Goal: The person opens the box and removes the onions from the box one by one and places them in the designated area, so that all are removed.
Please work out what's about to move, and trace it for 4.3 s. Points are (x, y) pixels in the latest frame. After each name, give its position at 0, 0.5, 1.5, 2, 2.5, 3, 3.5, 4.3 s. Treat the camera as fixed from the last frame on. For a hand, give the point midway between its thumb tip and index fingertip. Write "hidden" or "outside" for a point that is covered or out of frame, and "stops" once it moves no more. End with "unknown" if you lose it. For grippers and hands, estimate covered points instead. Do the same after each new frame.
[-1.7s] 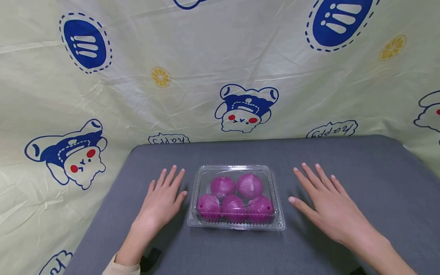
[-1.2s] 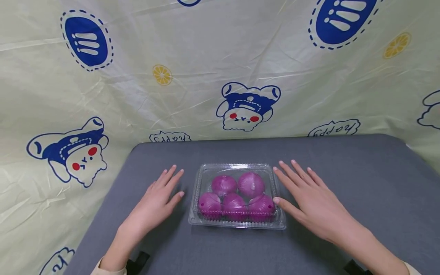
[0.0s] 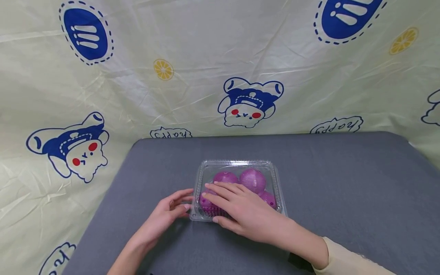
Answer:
right hand: (216, 207) (203, 211) (202, 217) (204, 218) (202, 217) (201, 216) (201, 214) (222, 206)

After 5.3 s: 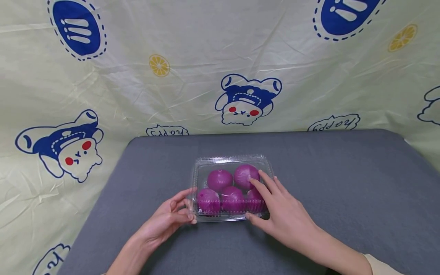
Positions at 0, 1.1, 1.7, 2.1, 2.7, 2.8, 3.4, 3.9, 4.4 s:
clear plastic clamshell box: (234, 188) (234, 189) (234, 189) (235, 186) (234, 173) (234, 171) (234, 169) (234, 174) (234, 176)
right hand: (255, 196) (272, 198) (276, 196) (284, 168) (277, 128) (276, 127) (272, 126) (270, 134) (270, 138)

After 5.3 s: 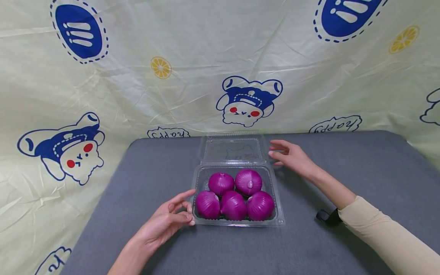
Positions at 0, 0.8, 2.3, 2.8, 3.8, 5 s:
purple onion: (261, 206) (261, 206) (260, 207) (259, 198) (279, 191) (309, 182)
right hand: (276, 148) (270, 192) (263, 209) (263, 196) (286, 181) (313, 171)

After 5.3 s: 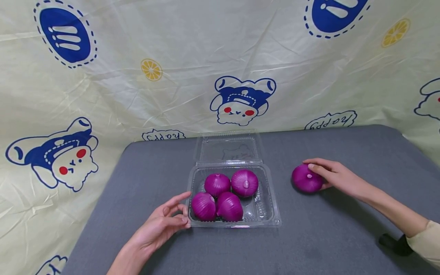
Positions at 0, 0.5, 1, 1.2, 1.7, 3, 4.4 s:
right hand: (311, 165) (310, 175) (312, 170) (310, 169) (287, 178) (248, 186) (253, 177)

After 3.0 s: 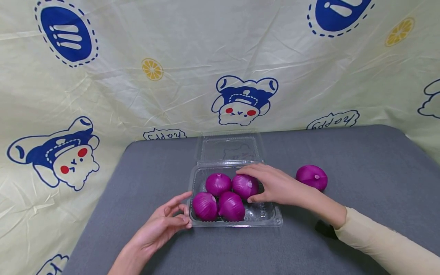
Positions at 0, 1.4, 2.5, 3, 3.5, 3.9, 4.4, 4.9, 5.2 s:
purple onion: (245, 185) (248, 177) (264, 186) (275, 191) (297, 187) (315, 187) (339, 185) (356, 180) (356, 181)
right hand: (249, 186) (254, 177) (269, 187) (281, 193) (303, 190) (317, 190) (341, 187) (356, 184) (356, 184)

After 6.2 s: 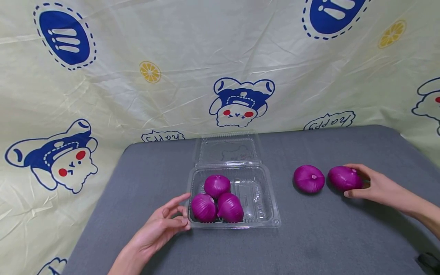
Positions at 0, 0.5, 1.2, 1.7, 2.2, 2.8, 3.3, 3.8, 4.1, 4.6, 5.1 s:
right hand: (347, 178) (346, 178) (345, 177) (347, 171) (313, 185) (270, 202) (248, 204) (236, 206) (234, 206) (236, 204) (238, 202)

